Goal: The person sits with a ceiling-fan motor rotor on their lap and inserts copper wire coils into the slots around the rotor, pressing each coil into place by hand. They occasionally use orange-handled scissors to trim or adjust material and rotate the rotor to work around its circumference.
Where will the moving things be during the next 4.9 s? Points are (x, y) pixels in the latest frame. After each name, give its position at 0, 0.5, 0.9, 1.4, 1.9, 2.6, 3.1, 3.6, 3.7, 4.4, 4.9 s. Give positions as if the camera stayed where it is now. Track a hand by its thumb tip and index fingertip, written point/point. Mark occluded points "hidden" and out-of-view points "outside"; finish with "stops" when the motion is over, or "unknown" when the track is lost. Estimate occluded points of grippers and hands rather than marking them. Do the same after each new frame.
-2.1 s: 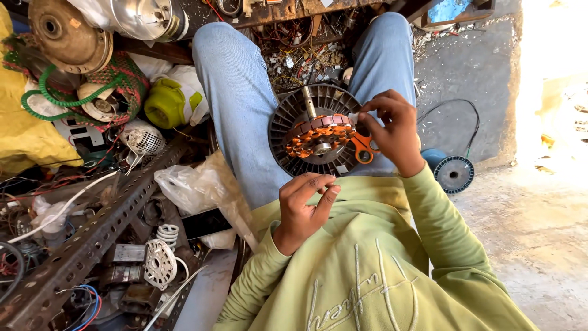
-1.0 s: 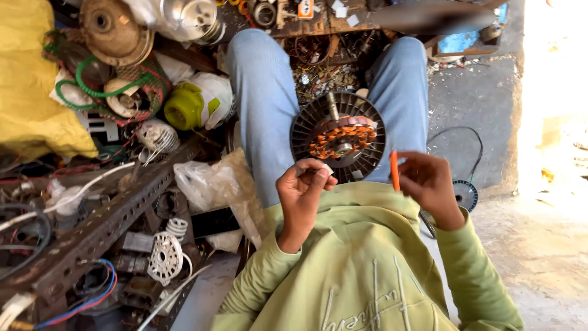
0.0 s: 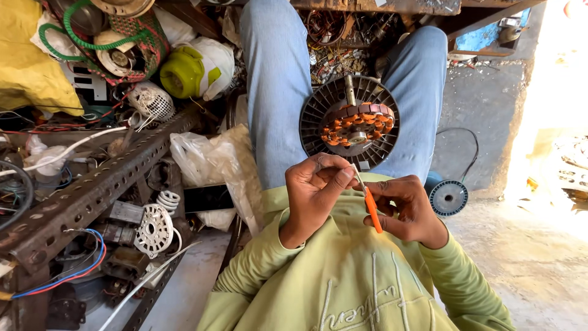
orange-handled scissors: (369, 202) (370, 202) (370, 201) (376, 198) (365, 197) (361, 196) (364, 199) (366, 198) (373, 200) (392, 142) (393, 146)
small white insulation paper piece: (354, 168) (353, 169) (352, 169) (353, 171) (349, 162) (350, 163) (352, 164) (354, 163) (353, 167) (360, 177) (371, 189)
left hand: (347, 171)/(348, 167) (347, 172)/(347, 168) (346, 172)/(346, 168) (346, 170)/(348, 165) (344, 165)/(341, 163) (344, 165)/(341, 162) (346, 167)/(343, 164) (349, 171)/(345, 167) (347, 170)/(343, 165) (354, 178)/(351, 172) (365, 191)/(362, 171)
right hand: (369, 220)/(357, 187) (370, 218)/(357, 189) (368, 215)/(359, 189) (372, 206)/(365, 185) (360, 214)/(354, 188) (359, 213)/(352, 184) (365, 214)/(355, 188) (366, 214)/(359, 193) (373, 207)/(369, 187) (393, 151)/(393, 132) (382, 187)/(377, 185)

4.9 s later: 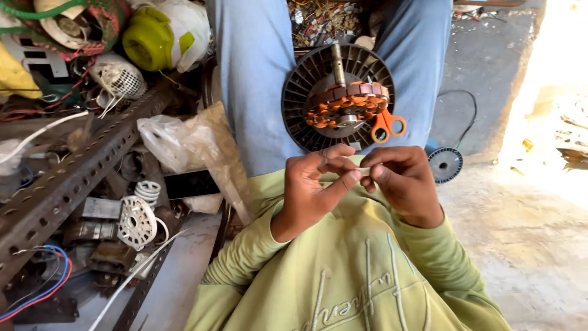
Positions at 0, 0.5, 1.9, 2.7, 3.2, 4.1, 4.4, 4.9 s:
small white insulation paper piece: (363, 171) (370, 177) (359, 165) (354, 152) (375, 114) (368, 116) stops
left hand: (357, 174)/(353, 152) (363, 178)/(361, 151) (356, 162)/(355, 167) (351, 148)/(348, 143) (345, 125)/(347, 114) (339, 132)/(353, 120) (341, 131)/(353, 120) (338, 135)/(353, 121)
right hand: (375, 169)/(369, 166) (382, 178)/(374, 175) (366, 170)/(363, 162) (357, 161)/(362, 152) (382, 110)/(385, 113) (377, 112)/(376, 110) stops

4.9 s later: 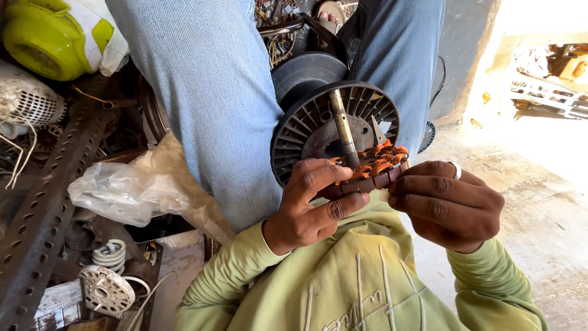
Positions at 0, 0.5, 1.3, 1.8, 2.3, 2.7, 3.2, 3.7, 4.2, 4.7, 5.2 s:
fan rotor with copper coils: (360, 173) (356, 172) (352, 168) (346, 169) (324, 178) (323, 184) (328, 183) (323, 180) (324, 180) (320, 177) (312, 172)
small white insulation paper piece: (386, 192) (375, 193) (368, 187) (360, 187) hidden hidden hidden (338, 194) hidden hidden hidden
left hand: (344, 201)/(366, 196) (356, 201)/(365, 197) (359, 199)/(351, 175) (347, 196)/(356, 189) (345, 186)/(318, 141) (342, 189)/(331, 152) (343, 195)/(336, 153) (332, 194)/(335, 159) (342, 200)/(337, 164) (328, 194)/(325, 172) (325, 189)/(317, 168)
right hand: (394, 191)/(395, 190) (392, 188)/(386, 190) (379, 186)/(376, 187) (379, 183)/(368, 179) (370, 189)/(355, 183) (365, 190)/(353, 189) (363, 191)/(348, 191) (352, 189)/(338, 192) (353, 189)/(341, 190) (350, 184)/(342, 186) (355, 178)/(342, 180)

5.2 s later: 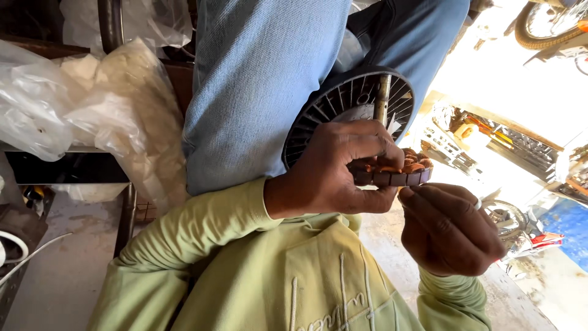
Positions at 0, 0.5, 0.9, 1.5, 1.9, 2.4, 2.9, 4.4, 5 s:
fan rotor with copper coils: (388, 170) (389, 163) (387, 168) (381, 169) (384, 170) (394, 173) (403, 169) (399, 169) (397, 168)
left hand: (396, 191)/(397, 168) (392, 185)/(395, 162) (390, 191)/(389, 172) (390, 189)/(380, 168) (387, 192)/(384, 166) (391, 191)/(398, 166) (394, 188)/(403, 163) (395, 190)/(397, 167) (396, 186)/(397, 164)
right hand: (415, 189)/(408, 187) (416, 183)/(408, 182) (411, 191)/(404, 188) (407, 184)/(401, 185) (406, 183)/(405, 184) (411, 192)/(414, 196) (449, 203)/(450, 197) (415, 186)/(418, 192) (423, 187)/(420, 188)

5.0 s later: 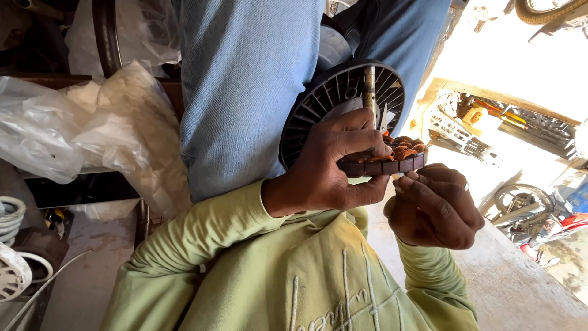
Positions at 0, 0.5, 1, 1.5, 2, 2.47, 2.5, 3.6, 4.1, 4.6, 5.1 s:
fan rotor with copper coils: (381, 159) (380, 157) (386, 156) (390, 154) (393, 151) (391, 150) (392, 150) (388, 146) (412, 171) (406, 193) (406, 193)
small white insulation paper piece: (397, 177) (394, 174) (400, 176) (405, 174) hidden hidden hidden (410, 155) hidden hidden hidden
small white insulation paper piece: (390, 117) (390, 117) (390, 117) (390, 117) (390, 117) (390, 117) (390, 117) (390, 117) (390, 117) (376, 148) (381, 215)
left hand: (384, 177)/(380, 155) (384, 176)/(380, 151) (394, 183)/(387, 151) (404, 183)/(393, 149) (410, 168)/(397, 149) (409, 165)/(399, 147) (409, 165)/(400, 147) (414, 166)/(401, 121) (439, 195)/(440, 148) (120, 165)/(87, 146) (384, 293)/(383, 289)
right hand: (417, 174)/(411, 176) (414, 176)/(408, 173) (407, 176)/(422, 164) (413, 181)/(425, 170) (415, 173)/(432, 175) (414, 171)/(431, 175) (415, 171)/(431, 174) (414, 176)/(452, 160) (449, 187)/(448, 172) (410, 164)/(422, 156) (423, 234)/(425, 229)

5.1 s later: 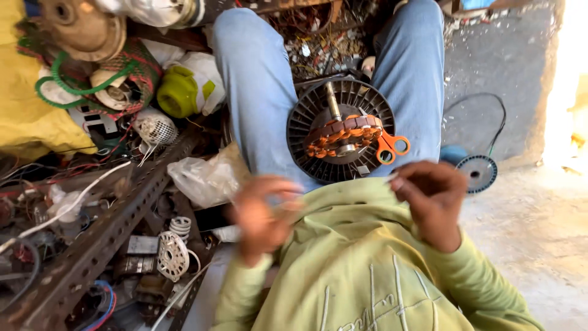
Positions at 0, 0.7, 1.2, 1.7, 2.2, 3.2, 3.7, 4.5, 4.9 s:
orange-handled scissors: (388, 143) (387, 141) (366, 211) (365, 212) (368, 208) (371, 209) (370, 212) (375, 212) (397, 136)
small white insulation paper piece: (391, 180) (327, 175) (340, 179) (340, 183) (339, 182) (337, 191) (339, 190) (341, 194) (336, 189)
left hand: (292, 192)/(293, 191) (323, 183)/(323, 176) (331, 188)/(329, 182) (331, 193)/(331, 188) (333, 195)/(331, 189) (332, 196)/(314, 176) (335, 194)/(313, 184) (339, 196)/(317, 186) (332, 190)/(323, 173)
right hand: (399, 178)/(402, 173) (390, 159)/(391, 132) (361, 238)/(353, 203) (359, 241)/(348, 202) (361, 232)/(352, 200) (370, 233)/(361, 200) (375, 238)/(358, 206) (383, 230)/(365, 207) (395, 157)/(403, 143)

